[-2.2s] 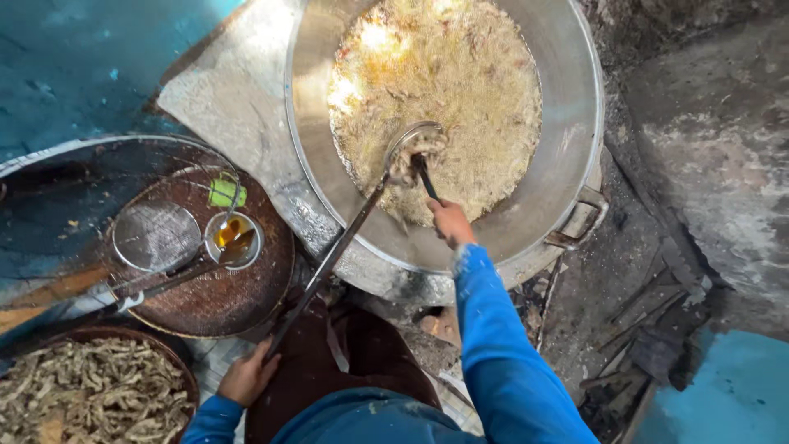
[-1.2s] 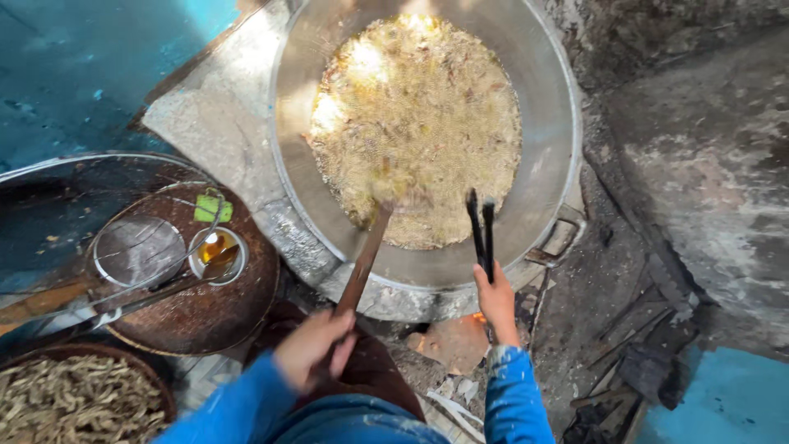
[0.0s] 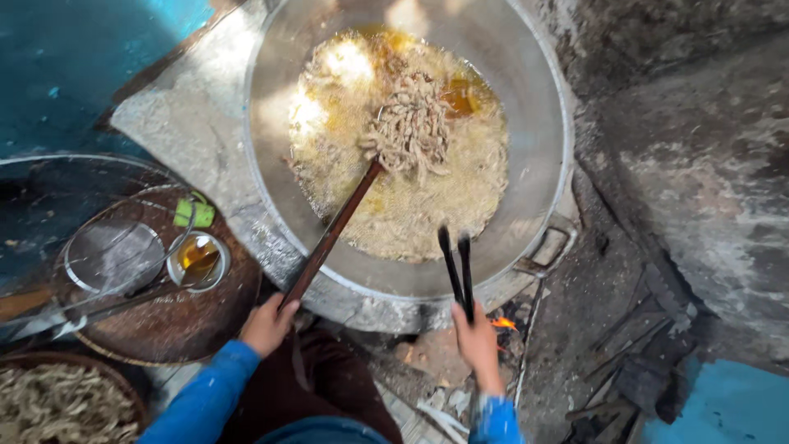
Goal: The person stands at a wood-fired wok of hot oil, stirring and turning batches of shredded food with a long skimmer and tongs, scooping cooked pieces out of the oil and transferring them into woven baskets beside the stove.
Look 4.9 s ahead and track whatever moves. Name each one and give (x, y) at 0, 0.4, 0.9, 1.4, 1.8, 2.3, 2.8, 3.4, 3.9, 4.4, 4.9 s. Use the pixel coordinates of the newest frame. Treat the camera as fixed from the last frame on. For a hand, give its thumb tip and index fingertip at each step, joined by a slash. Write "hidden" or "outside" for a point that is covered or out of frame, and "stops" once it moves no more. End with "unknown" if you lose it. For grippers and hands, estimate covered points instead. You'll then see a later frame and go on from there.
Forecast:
long wooden-handled wire skimmer: (351, 203) (312, 266) (306, 255) (300, 258) stops
black kitchen tongs: (460, 273) (390, 204) (431, 216) (439, 209) (458, 207) (408, 185) (375, 189) (413, 231) (465, 229) (415, 223) (396, 200)
left hand: (297, 303)/(290, 305) (233, 396)/(228, 392) (228, 385)/(222, 376) (216, 375)/(215, 368) (220, 370)/(220, 358) (216, 367)/(216, 357) stops
right hand: (454, 305)/(468, 297) (401, 231)/(401, 244) (428, 245)/(428, 250) (433, 234)/(459, 220) (453, 244)/(473, 231) (417, 214)/(413, 226) (385, 217)/(390, 226) (416, 254)/(436, 248) (462, 257)/(460, 256) (413, 262)/(415, 266) (397, 226)/(397, 239)

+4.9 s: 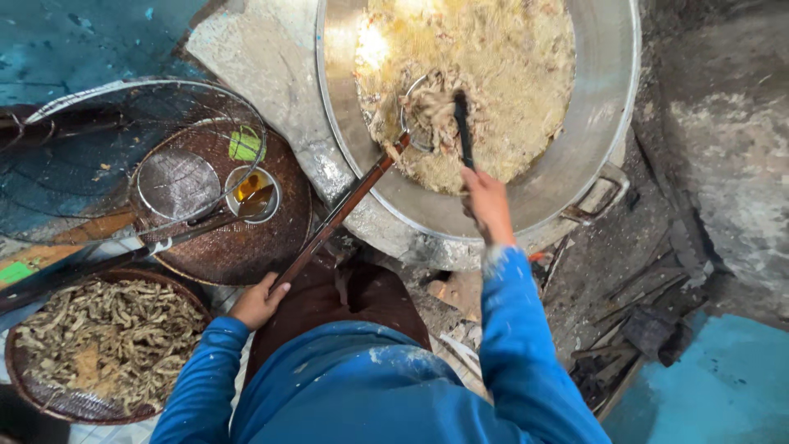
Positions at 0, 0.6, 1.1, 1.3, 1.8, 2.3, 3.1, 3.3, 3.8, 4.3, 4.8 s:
black kitchen tongs: (465, 138) (468, 138) (480, 138) (490, 121) (501, 159) (490, 183) (506, 161) (523, 194) (451, 210) (529, 210) (525, 153)
left hand: (292, 281)/(286, 272) (291, 278)/(285, 268) (294, 277)/(289, 267) (289, 277)/(282, 265) (296, 275)/(292, 266) (297, 274)/(297, 273) (298, 273)/(298, 277) (297, 274)/(298, 278) (291, 280)/(294, 280) (295, 276)/(296, 275) (302, 268)/(302, 269)
right hand: (464, 164)/(461, 177) (467, 163)/(480, 165) (480, 169)/(501, 153) (494, 147)/(512, 133) (512, 197)/(508, 211) (489, 209)/(487, 219) (510, 186)/(495, 197) (508, 207)/(504, 227) (449, 201)/(444, 216) (524, 223)/(512, 233) (506, 173)/(513, 183)

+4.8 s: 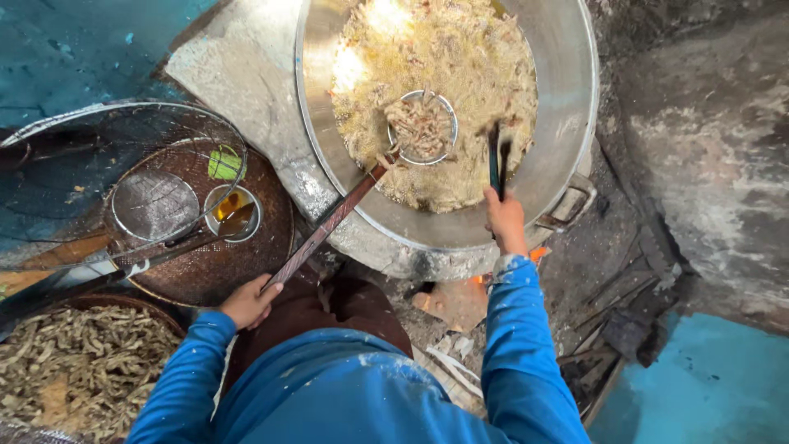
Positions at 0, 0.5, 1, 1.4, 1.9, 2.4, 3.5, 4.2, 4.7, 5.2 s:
black kitchen tongs: (498, 165) (440, 153) (422, 157) (485, 183) (483, 181) (518, 186) (482, 194) (497, 185) (463, 175) (432, 170)
left hand: (286, 283)/(286, 285) (283, 284)/(279, 275) (282, 285)/(275, 272) (282, 287)/(274, 275) (285, 290)/(282, 283) (285, 290)/(279, 277) (272, 297)/(268, 282) (279, 298)/(276, 287) (284, 293)/(277, 281) (281, 295)/(272, 277)
right hand: (481, 184)/(489, 193) (438, 183)/(445, 183) (420, 183)/(439, 177) (474, 193)/(465, 205) (484, 196)/(473, 208) (501, 196)/(490, 212) (470, 209)/(479, 209) (495, 203)/(489, 211) (458, 181)/(458, 190) (430, 186)/(444, 199)

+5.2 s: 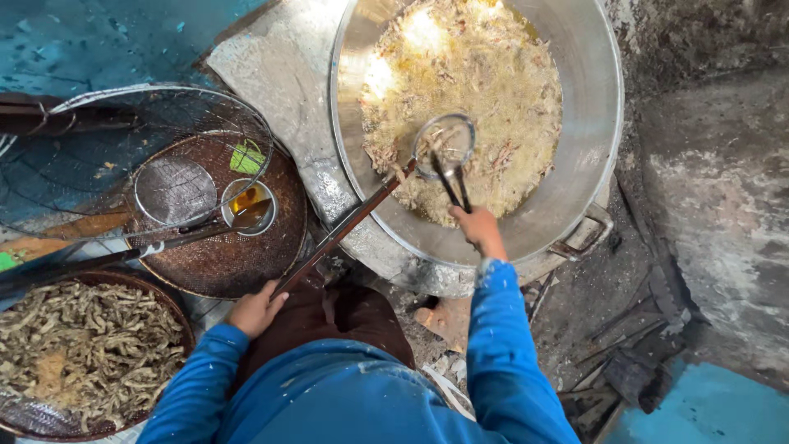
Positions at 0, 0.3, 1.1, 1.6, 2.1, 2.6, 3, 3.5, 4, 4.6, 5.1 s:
long wooden-handled wire skimmer: (371, 202) (366, 206) (374, 238) (372, 214) (377, 217) (373, 217) (374, 216) (373, 218) (370, 220) (374, 214) (376, 213)
black kitchen tongs: (452, 185) (470, 186) (425, 173) (459, 192) (481, 216) (493, 216) (484, 217) (453, 217) (447, 210) (484, 226) (498, 213)
left hand: (289, 292)/(282, 273) (280, 297)/(274, 278) (320, 305)/(315, 286) (296, 302)/(300, 289) (295, 303)/(295, 282) (291, 302)/(288, 277) (293, 301)/(291, 279) (291, 304)/(291, 279) (284, 301)/(282, 273) (287, 296)/(285, 271) (289, 296)/(289, 273)
right hand: (449, 200)/(461, 215) (462, 197)/(462, 209) (428, 198)/(438, 197) (461, 209)/(456, 218) (472, 233)/(491, 233) (488, 230)/(482, 239) (486, 232)/(481, 242) (457, 242)/(473, 233) (452, 232)/(463, 227) (488, 242)/(481, 249) (479, 228)/(481, 237)

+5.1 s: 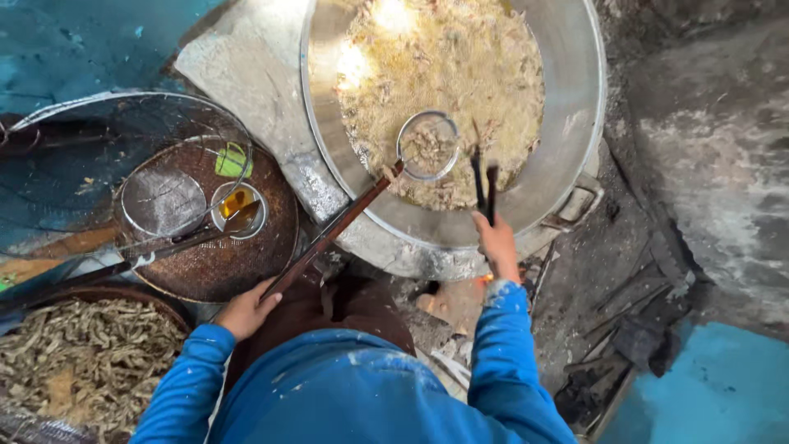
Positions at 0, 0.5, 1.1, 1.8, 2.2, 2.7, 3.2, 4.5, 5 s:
long wooden-handled wire skimmer: (362, 201) (358, 162) (413, 190) (405, 198) (389, 197) (374, 134) (365, 176) (432, 98) (368, 151)
black kitchen tongs: (485, 189) (455, 213) (531, 269) (497, 241) (527, 234) (505, 254) (423, 97) (554, 248) (490, 184)
left hand: (283, 291)/(281, 269) (252, 268)/(262, 232) (385, 243)/(377, 241) (336, 294)/(329, 282) (396, 259)/(390, 262) (359, 225)/(351, 220) (332, 289)/(322, 276) (437, 158)/(433, 171) (370, 241)/(366, 247)
right hand: (467, 206)/(470, 215) (451, 227)/(463, 220) (512, 302)/(511, 300) (489, 270)/(502, 266) (515, 264)/(529, 261) (497, 280)/(510, 270) (426, 103)/(421, 129) (541, 271)/(552, 279) (486, 207)/(496, 205)

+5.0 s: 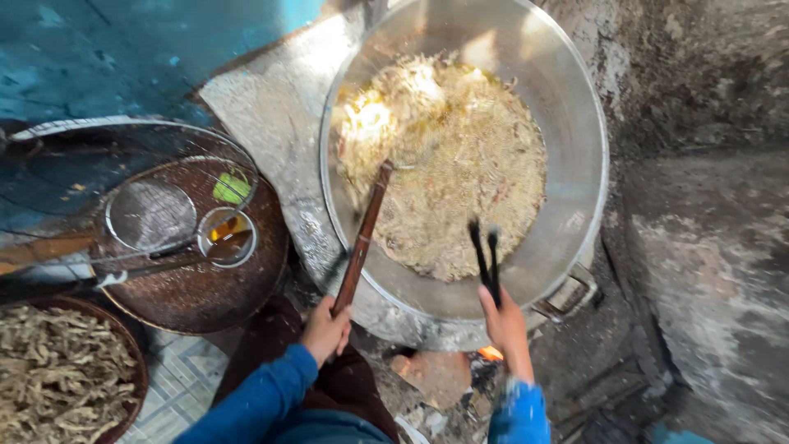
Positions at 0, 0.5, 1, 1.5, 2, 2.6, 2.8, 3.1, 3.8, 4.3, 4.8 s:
long wooden-handled wire skimmer: (372, 210) (366, 227) (352, 266) (354, 271) (347, 260) (349, 260) (350, 258) (345, 261) (336, 256) stops
black kitchen tongs: (487, 263) (410, 152) (458, 251) (441, 246) (466, 266) (467, 287) (445, 262) (450, 240) (450, 287) (502, 281) (440, 261)
left hand: (357, 302)/(352, 307) (333, 333)/(327, 332) (265, 377)/(267, 364) (258, 368)/(257, 347) (250, 354)/(250, 344) (243, 352)/(245, 338) (238, 352)/(242, 337) (234, 355)/(240, 341) (228, 367)/(236, 349) (230, 369)/(240, 348) (227, 375)/(232, 362)
right hand: (480, 286)/(490, 284) (413, 162)/(412, 175) (464, 263)/(458, 278) (448, 272)/(456, 279) (470, 282)/(464, 299) (463, 303)/(461, 313) (435, 279)/(449, 280) (443, 261)/(443, 264) (444, 286)/(442, 305) (504, 286)/(489, 287) (440, 247)/(425, 262)

